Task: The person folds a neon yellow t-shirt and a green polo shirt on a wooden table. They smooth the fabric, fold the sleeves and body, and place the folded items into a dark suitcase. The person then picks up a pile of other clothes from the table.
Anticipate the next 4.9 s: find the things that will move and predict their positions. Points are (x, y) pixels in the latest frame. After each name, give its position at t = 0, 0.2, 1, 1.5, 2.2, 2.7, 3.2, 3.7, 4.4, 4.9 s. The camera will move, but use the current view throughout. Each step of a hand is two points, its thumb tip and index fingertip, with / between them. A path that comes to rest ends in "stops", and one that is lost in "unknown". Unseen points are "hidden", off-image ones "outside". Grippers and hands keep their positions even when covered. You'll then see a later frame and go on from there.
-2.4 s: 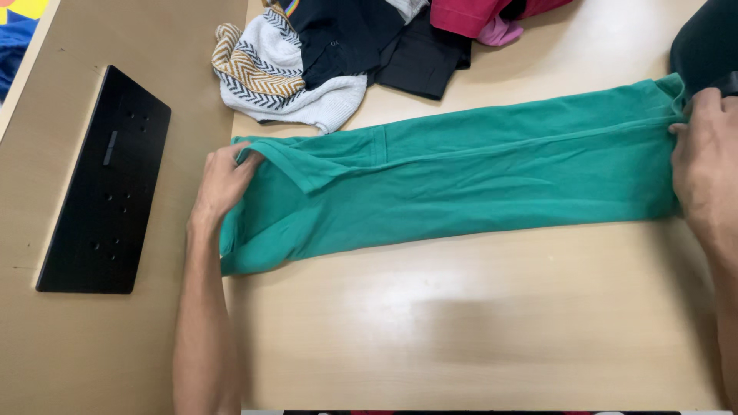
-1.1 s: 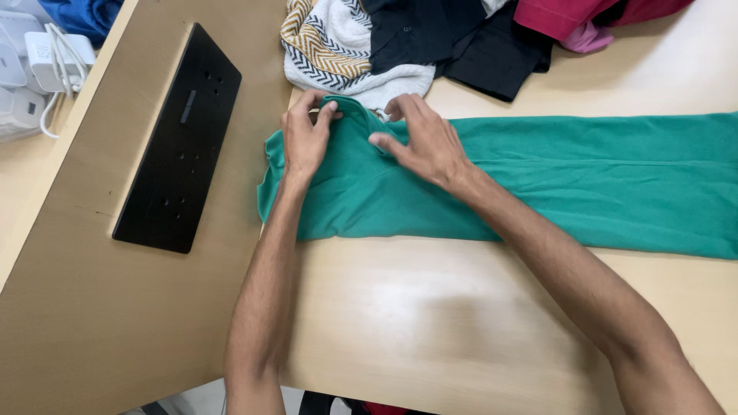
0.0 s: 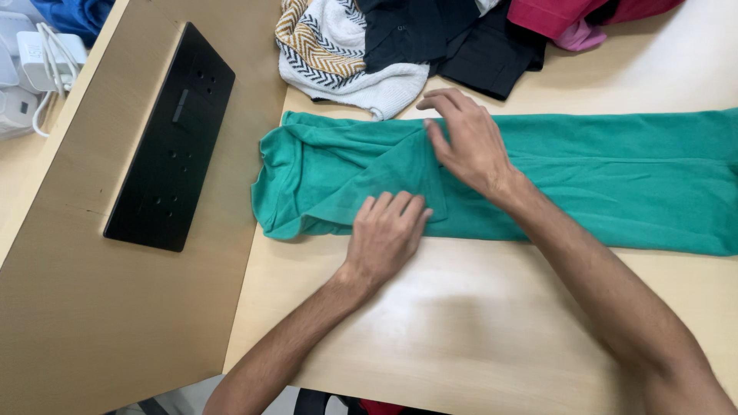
green polo shirt: (502, 182) (499, 174) (533, 185) (526, 191) (527, 191) (508, 196) (494, 197) (494, 204) (491, 199) (487, 199)
left hand: (425, 215)/(417, 206) (397, 199)/(389, 168) (475, 207)/(464, 161) (478, 215)/(467, 168) (478, 216)/(469, 170) (587, 236)/(594, 188) (502, 226)/(511, 179) (481, 226)/(490, 180) (481, 223)/(491, 177) (479, 220)/(487, 175)
right hand: (429, 130)/(420, 111) (392, 161)/(391, 127) (631, 164)/(647, 126) (634, 193)/(671, 130) (723, 193)/(719, 149) (683, 184)/(687, 127) (648, 203)/(655, 145) (667, 153)/(701, 105) (696, 187)/outside (661, 193)/outside

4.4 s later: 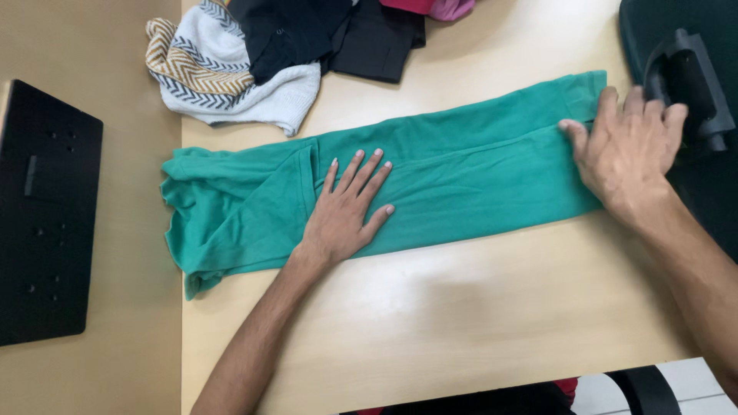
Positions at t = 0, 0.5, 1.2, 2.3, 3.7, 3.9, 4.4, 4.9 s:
green polo shirt: (404, 182) (406, 182) (401, 184) (392, 194) stops
left hand: (389, 209)/(386, 163) (386, 207)/(382, 162) (421, 204)/(410, 159) (456, 190)/(443, 152) (493, 139)/(494, 98) (496, 157)/(493, 116) (506, 153)/(504, 108) (533, 192)/(537, 178)
right hand: (562, 127)/(610, 110) (544, 139)/(599, 89) (529, 108)/(548, 35) (535, 221)/(542, 166) (528, 174)/(537, 122) (512, 180)/(516, 127) (562, 144)/(595, 106) (587, 142)/(608, 101)

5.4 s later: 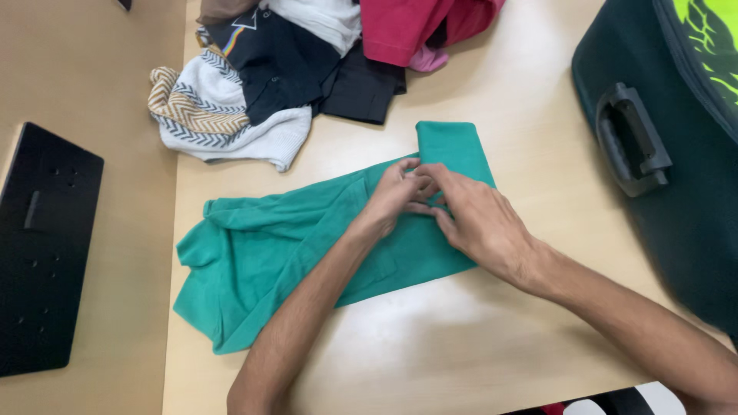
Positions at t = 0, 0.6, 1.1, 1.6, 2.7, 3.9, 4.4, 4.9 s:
green polo shirt: (346, 236) (323, 252) (297, 254) (276, 265) (388, 229) (396, 217) stops
left hand: (431, 170)/(429, 163) (349, 214)/(343, 188) (210, 259)/(199, 232) (182, 286)/(170, 255) (289, 262)/(285, 239) (332, 289)/(338, 278) (346, 302)/(346, 290) (327, 292)/(342, 282)
right hand: (436, 213)/(423, 170) (358, 180)/(331, 138) (347, 155)/(348, 153) (348, 173)/(354, 169) (383, 196)/(392, 173) (394, 307)/(375, 291) (385, 270)/(382, 265) (391, 295)/(380, 291)

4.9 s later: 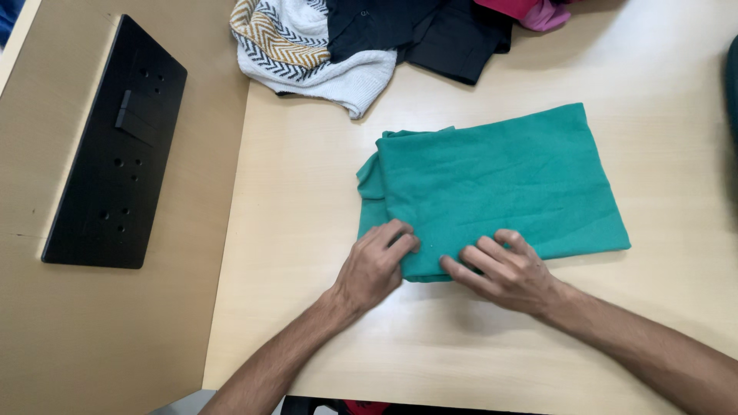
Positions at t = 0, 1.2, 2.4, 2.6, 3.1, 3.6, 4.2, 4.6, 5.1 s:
green polo shirt: (490, 190) (463, 204) (471, 201) (469, 193) (464, 179) (462, 195) (454, 185) (463, 177) (464, 179)
left hand: (391, 250)/(412, 244) (365, 251)/(381, 235) (395, 169)/(378, 138) (393, 157)/(380, 129) (362, 229)/(382, 206) (441, 195)/(456, 165) (411, 135)/(387, 112) (457, 165)/(451, 123) (457, 208)/(433, 153)
right hand: (457, 269)/(447, 262) (494, 234)/(501, 219) (535, 146)/(553, 108) (544, 134)/(558, 117) (621, 243)/(594, 208) (504, 168)/(504, 129) (472, 170)/(483, 133) (481, 170)/(488, 128) (510, 185)/(523, 139)

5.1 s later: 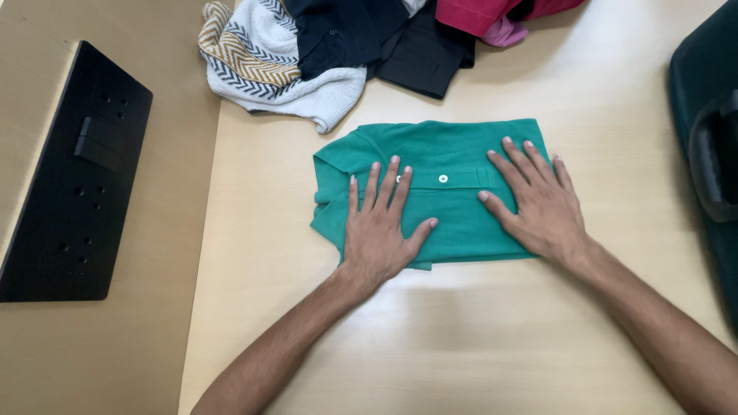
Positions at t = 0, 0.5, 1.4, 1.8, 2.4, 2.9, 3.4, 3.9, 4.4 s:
green polo shirt: (438, 194) (458, 224) (465, 203) (463, 216) (446, 246) (450, 253) (450, 248) (446, 244) (433, 228)
left hand: (432, 222)/(406, 168) (423, 236)/(427, 168) (453, 201)/(440, 154) (454, 221)/(453, 171) (440, 261)/(464, 204) (448, 253)/(445, 213) (447, 284)/(436, 274) (438, 289)/(424, 274) (396, 278)/(378, 233)
right hand: (484, 198)/(494, 153) (528, 295)/(548, 249) (484, 155)/(486, 113) (510, 154)/(536, 130) (488, 176)/(504, 156) (489, 180)/(502, 108) (493, 174)/(478, 163) (487, 171)/(478, 161) (488, 167)/(482, 152)

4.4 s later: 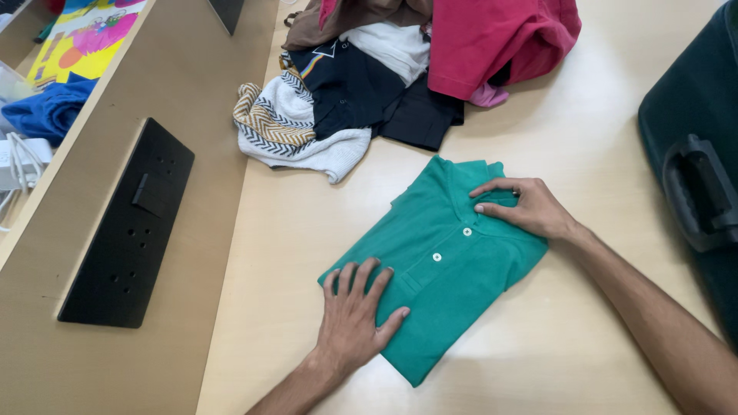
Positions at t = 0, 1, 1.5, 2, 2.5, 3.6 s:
green polo shirt: (436, 265) (457, 233) stops
left hand: (404, 311)/(386, 270) (396, 269)/(373, 222) (404, 264)/(394, 222) (398, 262)/(376, 216) (392, 264)/(358, 214) (385, 257)/(352, 224)
right hand: (481, 210)/(476, 197) (532, 212)/(525, 182) (505, 203)/(510, 159) (512, 212)/(496, 187) (510, 215)/(501, 170) (507, 215)/(497, 174)

